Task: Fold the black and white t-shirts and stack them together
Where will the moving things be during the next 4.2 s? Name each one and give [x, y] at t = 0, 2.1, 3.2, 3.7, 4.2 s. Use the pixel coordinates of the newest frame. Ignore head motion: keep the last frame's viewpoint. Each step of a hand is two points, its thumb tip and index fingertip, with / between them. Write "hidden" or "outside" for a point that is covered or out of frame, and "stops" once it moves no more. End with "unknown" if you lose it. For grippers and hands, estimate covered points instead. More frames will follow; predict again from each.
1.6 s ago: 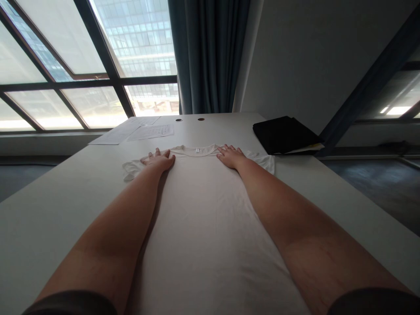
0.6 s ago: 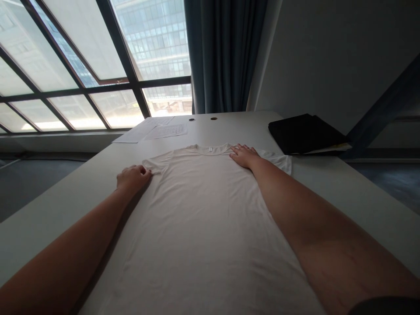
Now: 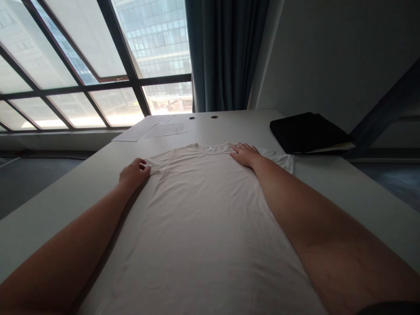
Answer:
left hand: [149, 166]/[145, 165] [152, 167]/[152, 160] unknown
right hand: [230, 153]/[232, 145] [267, 160]/[266, 154] [277, 157]/[278, 158] [282, 157]/[284, 155] [274, 150]/[271, 147]

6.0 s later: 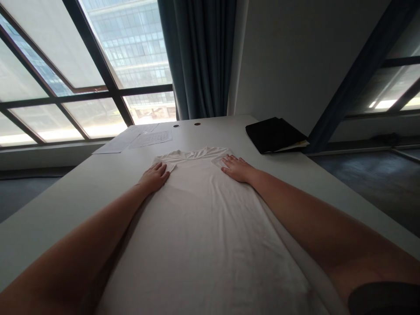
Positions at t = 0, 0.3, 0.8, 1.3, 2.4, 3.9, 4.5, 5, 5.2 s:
white t-shirt: [203, 206] [204, 205] [198, 206] [198, 206] [194, 225] [195, 245] [193, 264] [194, 249] [194, 249]
left hand: [168, 172]/[167, 165] [169, 169]/[167, 162] [155, 218]/[155, 201] [139, 254]/[145, 226] outside outside outside outside/[154, 304] outside/[143, 306]
right hand: [221, 168]/[222, 159] [223, 166]/[224, 157] [220, 198]/[216, 181] [233, 226]/[226, 203] outside/[240, 295] outside outside outside outside

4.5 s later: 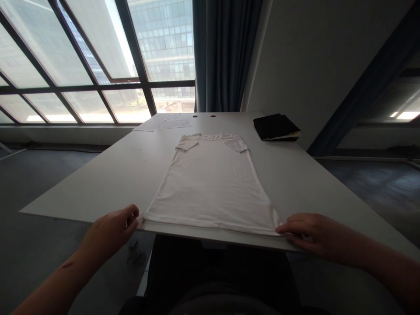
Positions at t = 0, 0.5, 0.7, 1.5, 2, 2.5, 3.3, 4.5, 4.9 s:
white t-shirt: [211, 171] [211, 171] [211, 171] [202, 174] [199, 176] [205, 174] [216, 174] hidden [219, 172]
left hand: [136, 217]/[136, 219] [183, 208]/[188, 194] [178, 209]/[182, 194] [154, 202]/[149, 208] [145, 204]/[139, 213] [147, 197]/[146, 201] [196, 205]/[202, 184] [211, 204]/[219, 193] [271, 219]/[281, 216]
right hand: [288, 231]/[278, 235] [235, 220]/[226, 201] [239, 222]/[230, 202] [184, 141]/[186, 143] [179, 140]/[180, 136] [192, 129]/[191, 130] [196, 141]/[198, 137] unknown

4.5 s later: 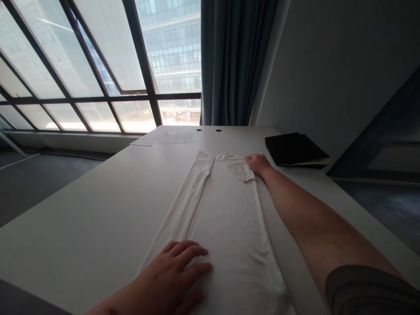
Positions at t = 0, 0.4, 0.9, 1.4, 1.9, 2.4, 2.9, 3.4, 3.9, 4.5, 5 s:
white t-shirt: hidden [220, 210] [213, 209] [201, 208] [208, 200] [210, 197] [208, 203] [208, 205] [209, 203] [209, 207] [212, 218]
left hand: [199, 292]/[213, 269] outside outside outside [202, 301]/[199, 301] [208, 304]/[213, 304] [162, 290]/[164, 294] [159, 281]/[170, 277] [164, 270]/[177, 261] [162, 282]/[173, 280] [159, 298]/[178, 298]

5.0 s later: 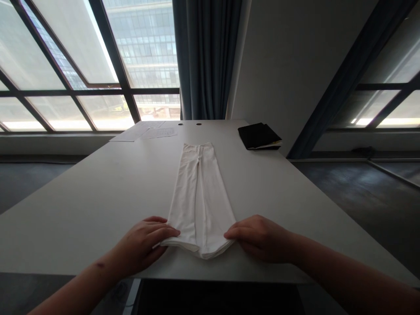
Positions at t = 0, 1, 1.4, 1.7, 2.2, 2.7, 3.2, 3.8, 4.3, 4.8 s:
white t-shirt: [199, 184] [201, 182] [200, 182] [200, 181] [199, 182] [202, 194] [203, 202] [202, 194] [204, 199] [204, 200]
left hand: [166, 240]/[180, 237] [176, 197]/[175, 195] [176, 194]/[175, 192] [176, 193]/[177, 189] [191, 206]/[194, 191] [183, 198]/[186, 189] [189, 154]/[190, 152] [186, 146]/[186, 143] [178, 189]/[185, 188] [190, 181]/[195, 174]
right hand: [240, 239]/[224, 240] [228, 195]/[223, 189] [228, 192]/[223, 188] [228, 191]/[223, 187] [214, 215]/[206, 197] [219, 203]/[212, 193] [211, 153]/[210, 152] [217, 144]/[215, 143] [227, 187]/[222, 186] [220, 182]/[212, 175]

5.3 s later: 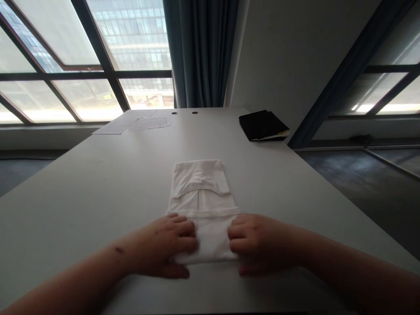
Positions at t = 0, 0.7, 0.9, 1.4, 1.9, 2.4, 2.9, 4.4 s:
left hand: [188, 271]/[189, 252] [167, 229]/[181, 229] [159, 232]/[174, 230] [178, 179]/[178, 180] [197, 201]/[193, 180] [182, 197]/[176, 182] [204, 203]/[205, 183] [173, 184]/[177, 182]
right hand: [237, 268]/[240, 254] [245, 236]/[238, 241] [254, 236]/[246, 236] [220, 177]/[220, 175] [201, 200]/[196, 181] [212, 189]/[212, 174] [205, 199]/[206, 180] [222, 181]/[219, 172]

